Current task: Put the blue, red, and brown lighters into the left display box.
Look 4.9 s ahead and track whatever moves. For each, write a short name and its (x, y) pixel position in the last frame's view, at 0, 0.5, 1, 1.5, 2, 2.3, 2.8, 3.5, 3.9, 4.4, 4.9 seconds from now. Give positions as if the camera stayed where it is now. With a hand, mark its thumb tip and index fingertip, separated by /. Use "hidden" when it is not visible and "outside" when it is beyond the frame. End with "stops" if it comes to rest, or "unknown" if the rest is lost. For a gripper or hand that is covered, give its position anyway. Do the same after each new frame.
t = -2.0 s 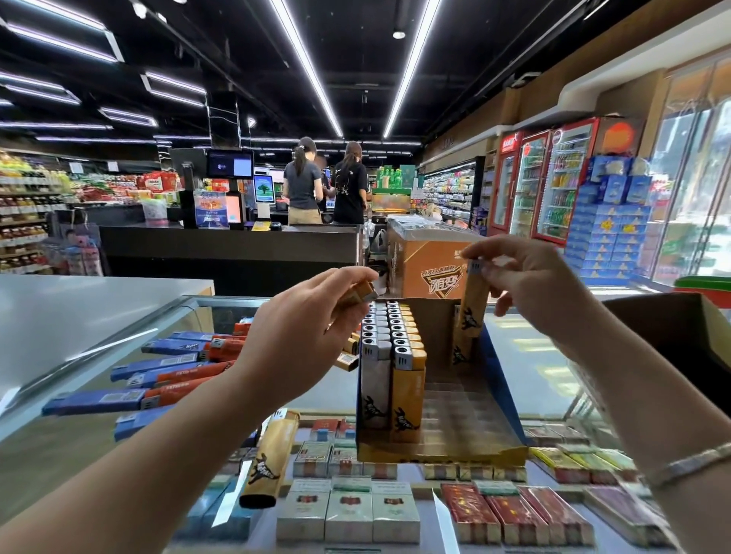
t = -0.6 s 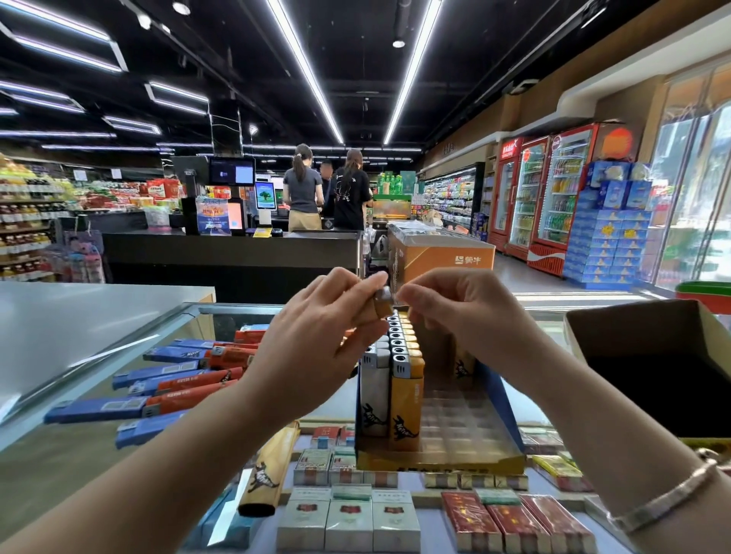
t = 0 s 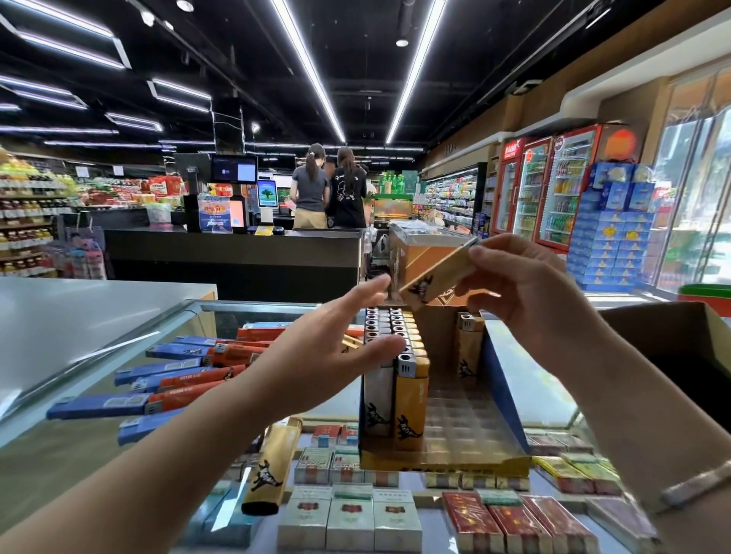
yellow-brown lighter: (440, 275) (471, 344) (470, 356) (472, 358) (471, 370) stops
yellow-brown lighter: (272, 466) (272, 466) (272, 466) (272, 466) (272, 466) (272, 473) (307, 440) hidden hidden hidden (396, 295)
blue lighter: hidden hidden hidden hidden (248, 437) (246, 435) (242, 432) (238, 427) (230, 417) (223, 364) (420, 280)
blue lighter: (148, 426) (148, 426) (148, 426) (148, 426) (148, 426) (148, 426) (148, 426) hidden hidden (208, 365) (405, 275)
left hand: (410, 344)/(404, 275) (426, 393)/(442, 336) (420, 381)/(428, 326) (421, 369)/(427, 321) (335, 326)/(352, 298) (319, 443)/(296, 411) (298, 432)/(329, 422) (227, 445)/(208, 416) (231, 440)/(214, 431) (230, 392)/(217, 390) (426, 296)/(410, 274)
right hand: (467, 252)/(471, 252) (457, 315)/(451, 308) (459, 329)/(454, 321) (450, 337)/(457, 308) (438, 336)/(446, 308) (437, 336)/(446, 310) (439, 336)/(447, 310) (438, 336)/(447, 313) (437, 334)/(449, 312) (436, 333)/(448, 312) (435, 327)/(440, 305)

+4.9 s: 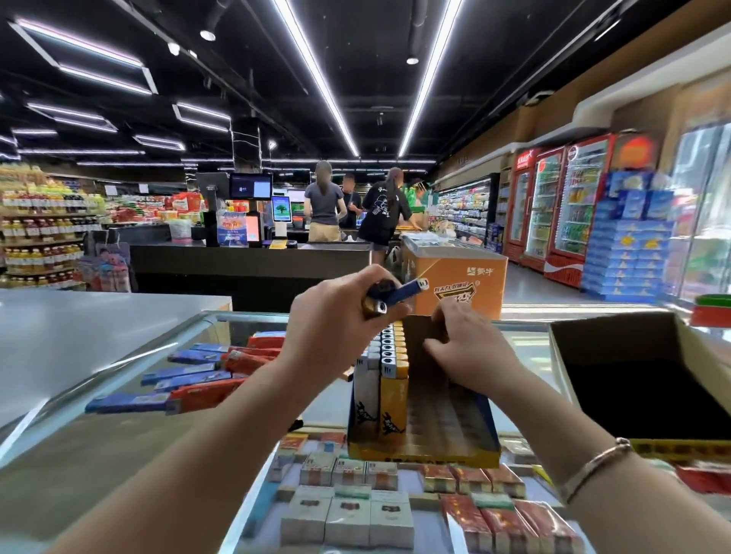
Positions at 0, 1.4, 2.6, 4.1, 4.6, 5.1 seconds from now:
yellow-brown lighter: (372, 306) (340, 313) (346, 325) stops
blue lighter: (402, 292) (396, 301) (425, 338) (432, 345) stops
blue lighter: (382, 289) (359, 301) (362, 318) stops
left hand: (407, 306)/(394, 287) (387, 315)/(387, 282) (385, 331)/(381, 330) (385, 331)/(381, 331) (387, 333)/(383, 328) (387, 332)/(384, 326)
right hand: (424, 335)/(430, 315) (388, 315)/(381, 288) (419, 314)/(413, 307) (435, 321)/(424, 304) (437, 321)/(421, 311) (428, 322)/(418, 306)

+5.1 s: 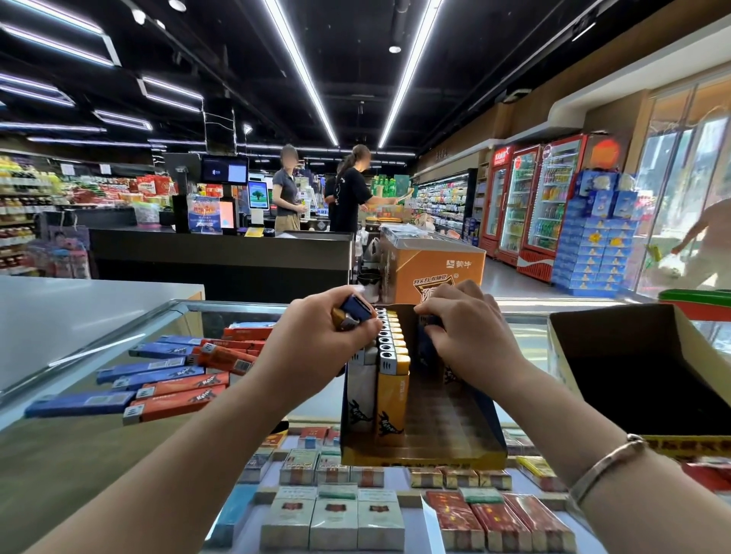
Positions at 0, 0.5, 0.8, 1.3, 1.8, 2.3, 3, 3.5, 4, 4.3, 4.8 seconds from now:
yellow-brown lighter: (342, 319) (327, 302) (284, 266) (310, 281) (332, 292) (310, 286) (358, 284) (407, 274) (457, 340) (456, 357) (458, 360)
blue lighter: (358, 308) (347, 295) (338, 276) (376, 275) (432, 327) (430, 345) stops
left hand: (383, 323)/(380, 317) (381, 303)/(380, 295) (347, 259)/(342, 253) (366, 279)/(360, 268) (353, 292)/(358, 292) (344, 266)/(338, 281) (375, 298)/(370, 269) (408, 324)/(386, 247) (428, 391)/(435, 338) (427, 389)/(435, 340) (424, 358)/(426, 311)
right hand: (424, 313)/(412, 296) (431, 310)/(414, 293) (403, 293)/(396, 282) (415, 277)/(406, 261) (428, 301)/(416, 287) (426, 320)/(420, 307) (385, 289)/(389, 256) (419, 260)/(415, 246) (452, 301)/(437, 297) (451, 322)/(440, 324) (434, 337)/(433, 315)

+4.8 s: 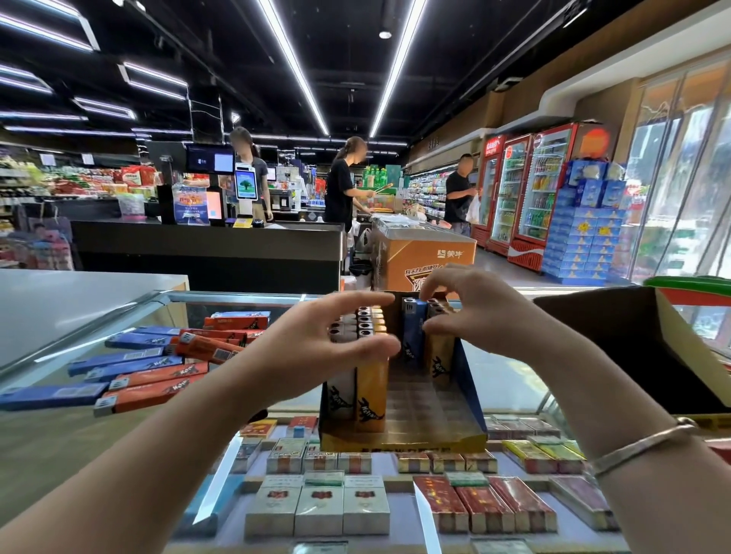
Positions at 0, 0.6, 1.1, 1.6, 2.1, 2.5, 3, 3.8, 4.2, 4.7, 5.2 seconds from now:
yellow-brown lighter: (441, 345) (430, 372) stops
yellow-brown lighter: (244, 406) (244, 406) (244, 406) (230, 400) (269, 401) (240, 397) (196, 391) (217, 320) (226, 301) (248, 307) (288, 313)
red lighter: (143, 395) (143, 395) (143, 395) (143, 395) (143, 395) (143, 395) (153, 426) (269, 341) (315, 273) (390, 261) (416, 281)
red lighter: (159, 375) hidden hidden hidden (285, 364) hidden hidden (260, 331) (286, 283) (307, 266) (332, 311)
left hand: (402, 341)/(406, 295) (269, 354)/(287, 328) (282, 388)/(247, 331) (246, 409)/(240, 351) (311, 390)/(301, 355) (311, 366)/(300, 358) (216, 422)/(228, 377) (318, 294)/(311, 280) (315, 257)/(304, 240) (324, 268)/(317, 243) (348, 313)/(346, 304)
right hand: (417, 323)/(416, 300) (403, 330)/(401, 294) (404, 328)/(401, 293) (402, 327)/(402, 294) (401, 326)/(401, 292) (399, 327)/(400, 292) (399, 326)/(400, 292) (398, 307)/(403, 284) (335, 296)/(338, 271) (388, 265)/(399, 203) (423, 264)/(436, 238)

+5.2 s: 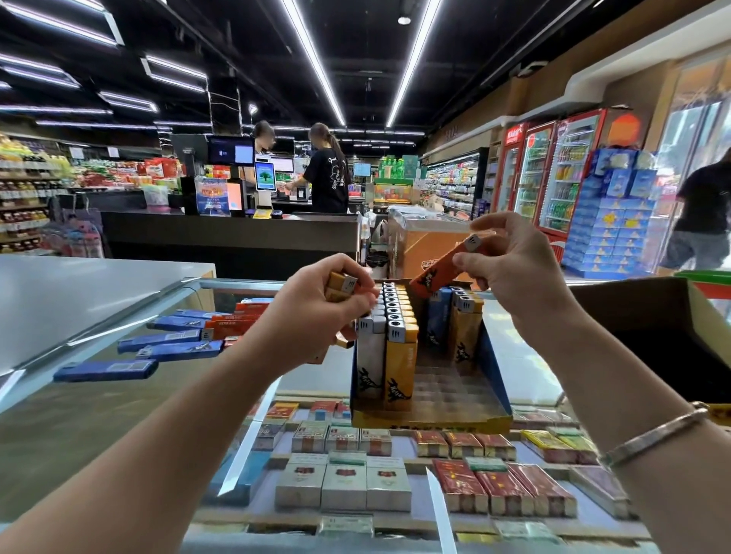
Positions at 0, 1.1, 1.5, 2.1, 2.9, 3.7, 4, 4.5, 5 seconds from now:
yellow-brown lighter: (337, 291) (336, 291) (335, 291) (310, 285) (374, 257) (458, 296) (443, 286) (468, 321) (468, 334)
red lighter: (444, 268) (416, 303) stops
red lighter: (368, 294) (369, 294) (368, 294) (358, 283) (341, 265) (358, 280) stops
left hand: (376, 299)/(375, 290) (374, 297)/(372, 289) (376, 295)/(372, 287) (339, 222)/(343, 246) (364, 229)/(372, 224) (371, 286)/(387, 266) (370, 289)/(386, 271) stops
right hand: (449, 252)/(463, 227) (422, 282)/(410, 275) (423, 284)/(403, 271) (390, 266)/(391, 270) (362, 281)/(380, 231) (464, 272)/(460, 258) (458, 287)/(448, 267) (451, 297)/(455, 285) (455, 318)/(462, 301)

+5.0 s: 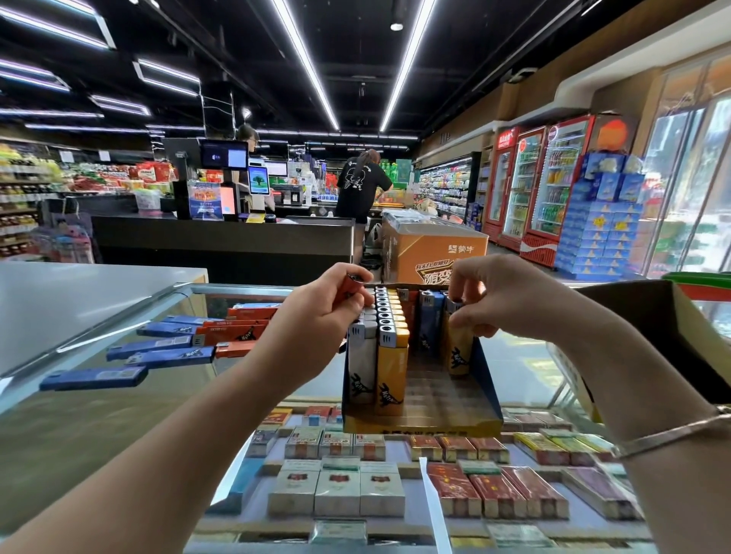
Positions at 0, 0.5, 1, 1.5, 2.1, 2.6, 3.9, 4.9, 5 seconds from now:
red lighter: (347, 288) (347, 288) (338, 257) (363, 271) (436, 266) (412, 314) (409, 304) (407, 309) (409, 310)
pair of red lighters: (230, 332) (230, 332) (230, 332) (230, 332) (230, 332) (230, 332) (273, 327) (292, 287) (307, 264)
left hand: (359, 296)/(377, 278) (362, 294)/(379, 277) (363, 266)/(349, 237) (359, 267)/(329, 254) (397, 311)/(403, 295) (409, 333)/(411, 307) (287, 357)/(269, 329) (309, 324)/(305, 307) (339, 295)/(332, 275)
right hand: (446, 322)/(453, 305) (453, 323)/(464, 310) (389, 281)/(394, 279) (388, 277)/(390, 259) (452, 241)/(442, 217) (414, 297)/(400, 283) (411, 302)/(404, 275) (411, 293)/(405, 270) (414, 275)/(408, 259)

